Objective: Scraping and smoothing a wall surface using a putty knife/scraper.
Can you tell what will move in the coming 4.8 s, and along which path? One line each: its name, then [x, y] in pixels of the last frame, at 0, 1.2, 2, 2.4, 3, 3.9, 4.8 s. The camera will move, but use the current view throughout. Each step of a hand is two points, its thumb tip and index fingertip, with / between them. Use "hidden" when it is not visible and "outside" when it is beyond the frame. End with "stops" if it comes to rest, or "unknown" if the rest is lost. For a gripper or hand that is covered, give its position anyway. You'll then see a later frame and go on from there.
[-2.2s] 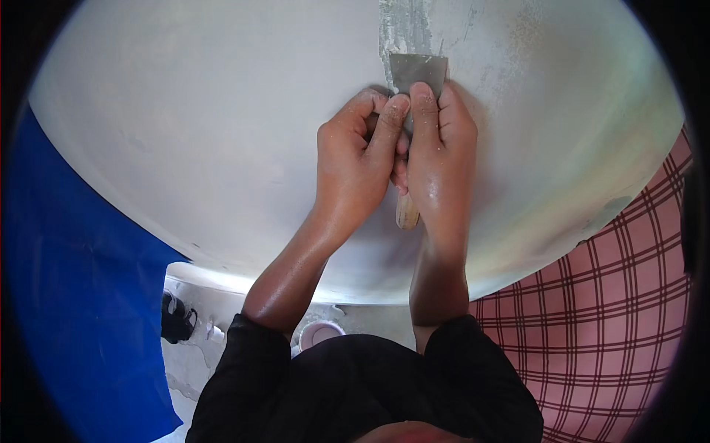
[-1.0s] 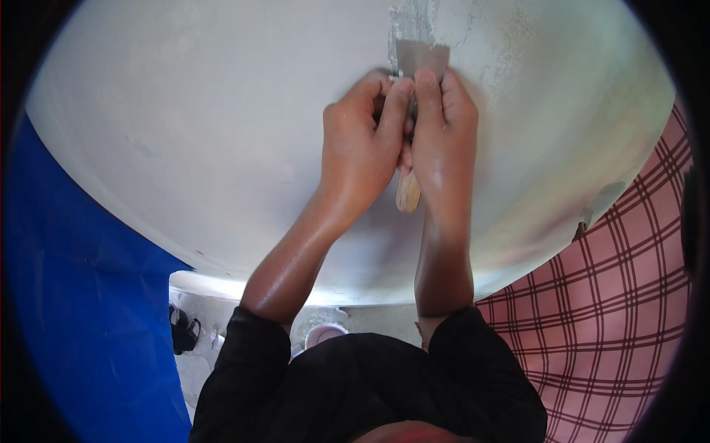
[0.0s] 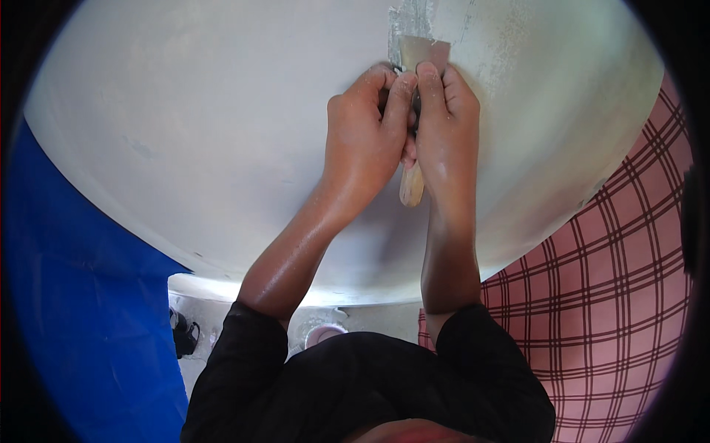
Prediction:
metal putty knife with wooden handle: [418, 109] [318, 188] [319, 174] [289, 171] [271, 182] [258, 193] [329, 175]
left hand: [410, 81]/[407, 111] [306, 194]/[315, 188] [307, 158]/[318, 167] [275, 155]/[290, 170] [255, 167]/[271, 181] [239, 175]/[260, 188] [312, 144]/[326, 166]
right hand: [426, 68]/[412, 91] [318, 182]/[326, 171] [320, 153]/[318, 162] [290, 152]/[291, 158] [268, 163]/[274, 172] [252, 167]/[259, 180] [330, 138]/[331, 153]

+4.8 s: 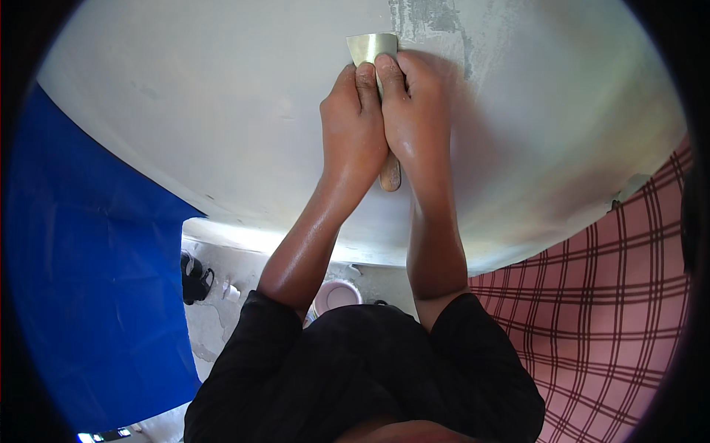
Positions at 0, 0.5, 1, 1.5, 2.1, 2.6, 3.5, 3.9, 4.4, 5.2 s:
metal putty knife with wooden handle: [380, 102] [378, 59] [394, 116] [429, 155] [445, 121] [415, 104] [435, 89] [438, 83] [459, 72] [471, 74]
left hand: [365, 65]/[377, 93] [357, 20]/[370, 46] [356, 104]/[364, 119] outside [358, 65]/[379, 16] [314, 14]/outside [319, 7]/outside [325, 4]/outside outside outside
right hand: [385, 61]/[384, 79] [382, 14]/[383, 35] [415, 84]/[400, 103] [452, 143]/[420, 150] [447, 117]/[448, 87] [400, 111]/[430, 74] [416, 89]/[433, 60] [420, 82]/[437, 53] [443, 70]/[457, 44] [455, 72]/[468, 45]

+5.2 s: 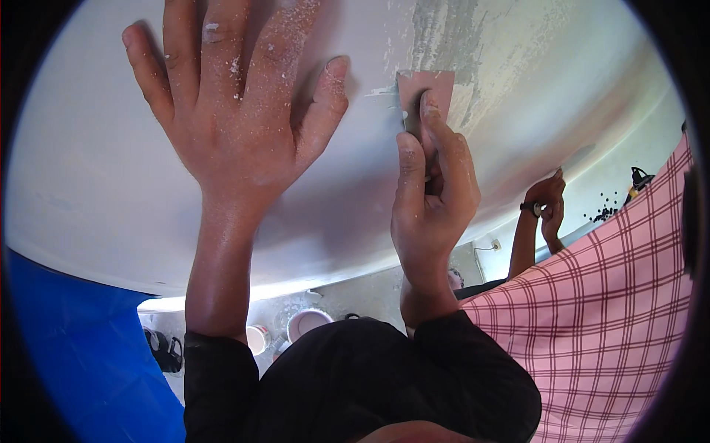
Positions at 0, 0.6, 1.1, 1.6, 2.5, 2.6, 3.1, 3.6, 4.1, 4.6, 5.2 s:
metal putty knife with wooden handle: [428, 142] [463, 142] [455, 152] [457, 149] [466, 153] [463, 149] [427, 146] [416, 149] [411, 134] [396, 116] [395, 171]
left hand: [335, 75]/outside [444, 81]/outside [417, 98]/outside [420, 107]/outside [384, 86]/[354, 4] [384, 87]/[354, 3] [315, 89]/[278, 9] [289, 96]/[252, 25] [285, 84]/[243, 11] [281, 80]/[243, 10] unknown
right hand: [405, 138]/[420, 101] [444, 139]/[460, 111] [435, 151]/[449, 120] [432, 150]/[457, 108] [445, 149]/[458, 116] [442, 146]/[455, 111] [400, 145]/[426, 84] [389, 149]/[398, 109] [385, 137]/[399, 73] [365, 104]/[384, 63] [377, 177]/[396, 121]

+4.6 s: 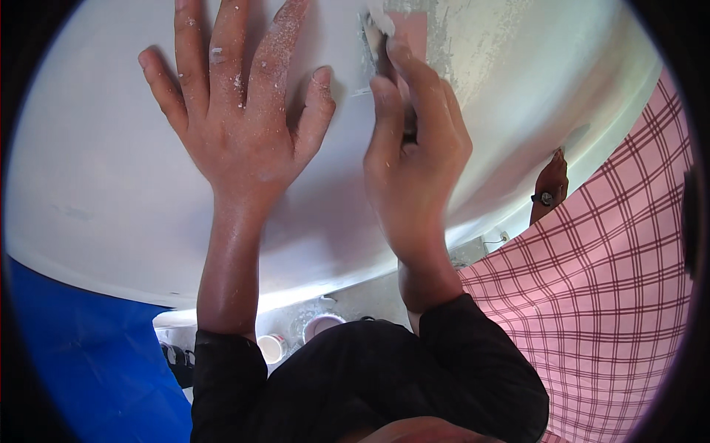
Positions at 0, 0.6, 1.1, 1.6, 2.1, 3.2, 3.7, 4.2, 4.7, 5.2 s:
metal putty knife with wooden handle: [405, 91] [407, 137] [413, 179] [390, 187] [401, 211] [421, 181] [423, 154] [439, 147] [441, 149] [436, 155]
right hand: [380, 82]/[393, 50] [392, 145]/[405, 96] [404, 186]/[406, 145] [377, 190]/[382, 152] [403, 197]/[388, 171] [412, 177]/[408, 167] [420, 129]/[412, 147] [437, 119]/[420, 136] [439, 124]/[423, 140] [434, 128]/[421, 147]

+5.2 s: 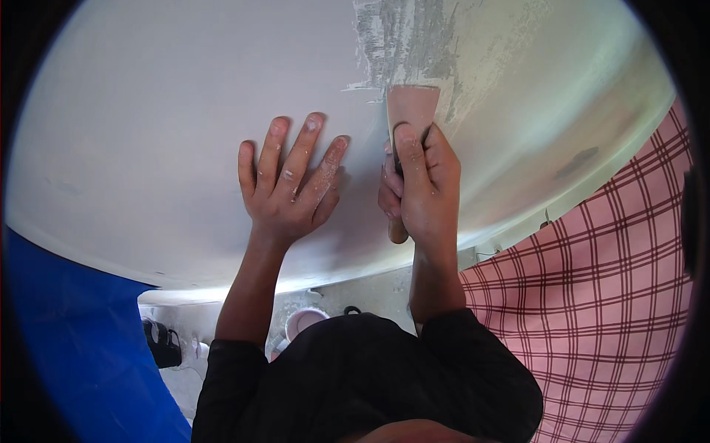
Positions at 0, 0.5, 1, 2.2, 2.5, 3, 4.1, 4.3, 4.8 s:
metal putty knife with wooden handle: [406, 153] [411, 150] [425, 163] [428, 145] [422, 146] hidden [421, 150] [427, 140] [418, 136]
left hand: [327, 171]/[341, 142] [330, 171]/[345, 143] [347, 163]/[359, 135] [345, 153]/[362, 128] [335, 159]/[355, 134] [309, 183]/[327, 154] [329, 166]/[347, 139] [334, 163]/[353, 136] [330, 164]/[347, 136]
right hand: [405, 124]/[392, 144] [408, 120]/[394, 141] [428, 133]/[412, 152] [431, 117]/[418, 139] [424, 117]/[411, 145] unknown

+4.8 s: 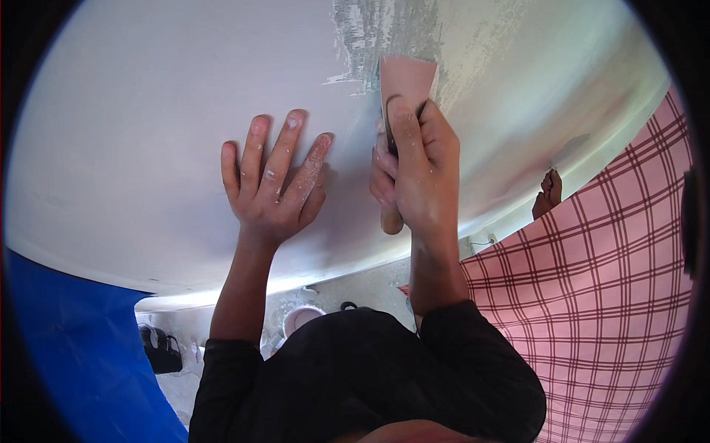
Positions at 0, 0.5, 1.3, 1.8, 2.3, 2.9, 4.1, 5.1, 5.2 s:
metal putty knife with wooden handle: [401, 133] [404, 138] [371, 158] [383, 159] [357, 219] [307, 193] [258, 211] [287, 222] [288, 221]
left hand: [309, 169]/[325, 138] [319, 154]/[336, 126] [293, 175]/[305, 143] [296, 172]/[302, 138] [333, 260]/[331, 230] [313, 225]/[235, 163] [279, 202]/[249, 158] [300, 208]/[271, 169] [302, 207]/[274, 168]
right hand: [399, 99]/[383, 124] [402, 105]/[391, 131] [366, 126]/[358, 154] [401, 127]/[355, 129] [352, 213]/[352, 197] [319, 186]/[321, 168] [340, 160]/[401, 101] unknown

